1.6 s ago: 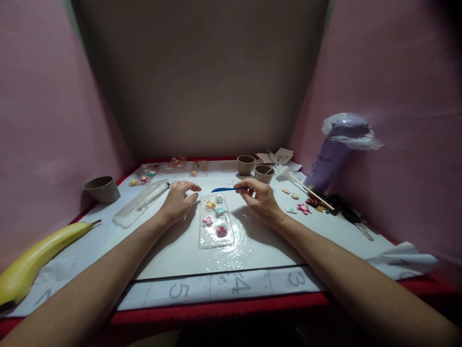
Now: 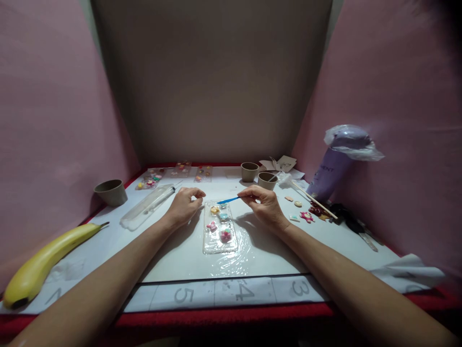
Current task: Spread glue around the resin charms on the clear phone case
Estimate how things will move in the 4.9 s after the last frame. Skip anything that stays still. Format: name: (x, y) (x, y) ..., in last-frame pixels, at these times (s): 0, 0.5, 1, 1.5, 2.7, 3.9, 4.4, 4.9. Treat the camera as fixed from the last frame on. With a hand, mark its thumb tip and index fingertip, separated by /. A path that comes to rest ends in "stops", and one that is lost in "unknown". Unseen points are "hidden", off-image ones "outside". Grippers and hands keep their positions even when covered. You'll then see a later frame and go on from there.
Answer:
left hand: (202, 199)/(205, 198) (200, 198)/(205, 196) (198, 193)/(202, 191) (203, 196)/(200, 197) (199, 190)/(200, 194) (194, 196)/(201, 194) (198, 192)/(201, 194) (196, 191)/(203, 188)

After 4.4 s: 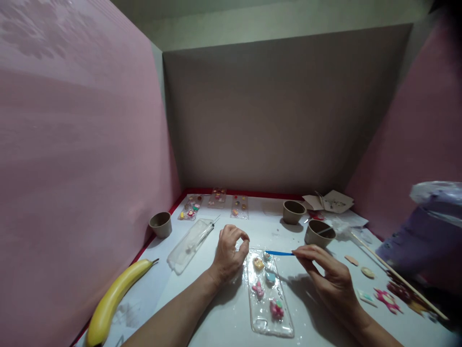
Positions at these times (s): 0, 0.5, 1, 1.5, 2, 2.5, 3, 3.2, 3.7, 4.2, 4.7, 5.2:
blue plastic spatula knife: (284, 254) (285, 254) (286, 254) (285, 254) (286, 254) (286, 254) (286, 254) (286, 252) (293, 251) (297, 250) stops
left hand: (246, 241)/(249, 244) (243, 239)/(250, 237) (244, 239)/(249, 237) (240, 244)/(251, 238) (240, 241)/(249, 233) (239, 244)/(250, 234) (236, 246)/(250, 234) (240, 241)/(249, 234) (243, 235)/(247, 227) (268, 284)/(271, 287) (258, 285)/(262, 288) (260, 284)/(261, 287)
right hand: (302, 257)/(295, 256) (301, 257)/(296, 256) (302, 257)/(295, 256) (302, 257)/(296, 256) (302, 257)/(295, 256) (302, 257)/(295, 256) (302, 257)/(295, 255) (302, 256)/(295, 255) (308, 253)/(300, 253) (310, 250)/(302, 252) stops

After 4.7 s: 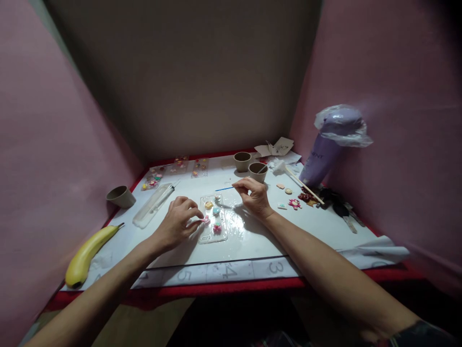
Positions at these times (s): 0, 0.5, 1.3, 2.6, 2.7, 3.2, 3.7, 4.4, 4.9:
left hand: (201, 220)/(203, 221) (202, 219)/(203, 221) (212, 223)/(218, 226) (216, 223)/(222, 228) (218, 224)/(221, 228) (221, 225)/(218, 227) (218, 226)/(218, 232) (213, 224)/(215, 228) (211, 224)/(217, 224)

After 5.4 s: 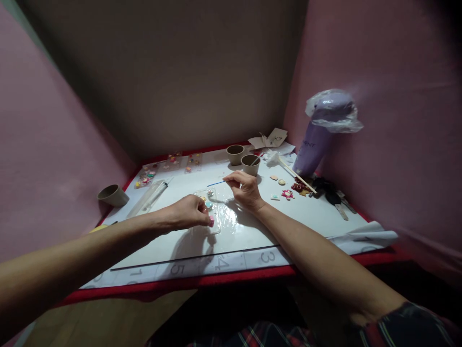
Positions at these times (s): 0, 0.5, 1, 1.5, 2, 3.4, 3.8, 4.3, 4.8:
left hand: (212, 223)/(206, 220) (214, 218)/(208, 222) (214, 222)/(207, 224) (208, 216)/(199, 219) (212, 220)/(210, 217) (209, 220)/(206, 219) (210, 221)/(208, 228) (178, 192)/(185, 193) (174, 180)/(176, 178)

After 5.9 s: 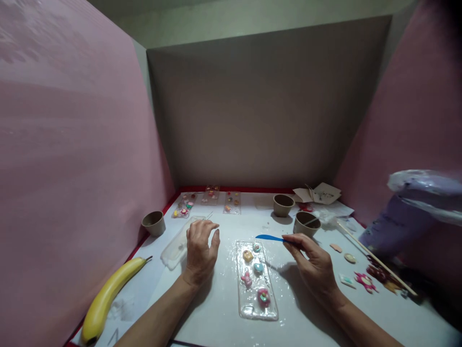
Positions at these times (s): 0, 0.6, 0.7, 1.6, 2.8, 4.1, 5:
left hand: (215, 233)/(220, 228) (214, 232)/(219, 231) (215, 233)/(219, 232) (220, 234)/(221, 239) (229, 242)/(227, 242) stops

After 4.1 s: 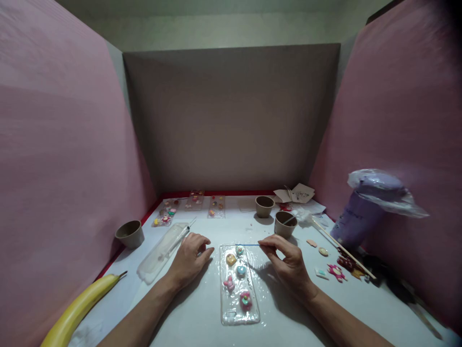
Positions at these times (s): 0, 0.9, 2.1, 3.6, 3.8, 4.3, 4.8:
blue plastic spatula knife: (253, 245) (253, 245) (254, 252) (264, 265) (262, 266) (265, 265) (264, 262)
left hand: (212, 248)/(211, 248) (213, 248)/(211, 248) (221, 252)/(221, 251) (230, 268)/(241, 267) (230, 269)/(241, 268) (238, 286)/(250, 286) (248, 298)/(254, 297)
right hand: (263, 246)/(260, 247) (264, 246)/(260, 246) (265, 251)/(261, 253) (274, 261)/(271, 263) (274, 261)/(270, 263) (277, 258)/(274, 260) (277, 257)/(274, 258)

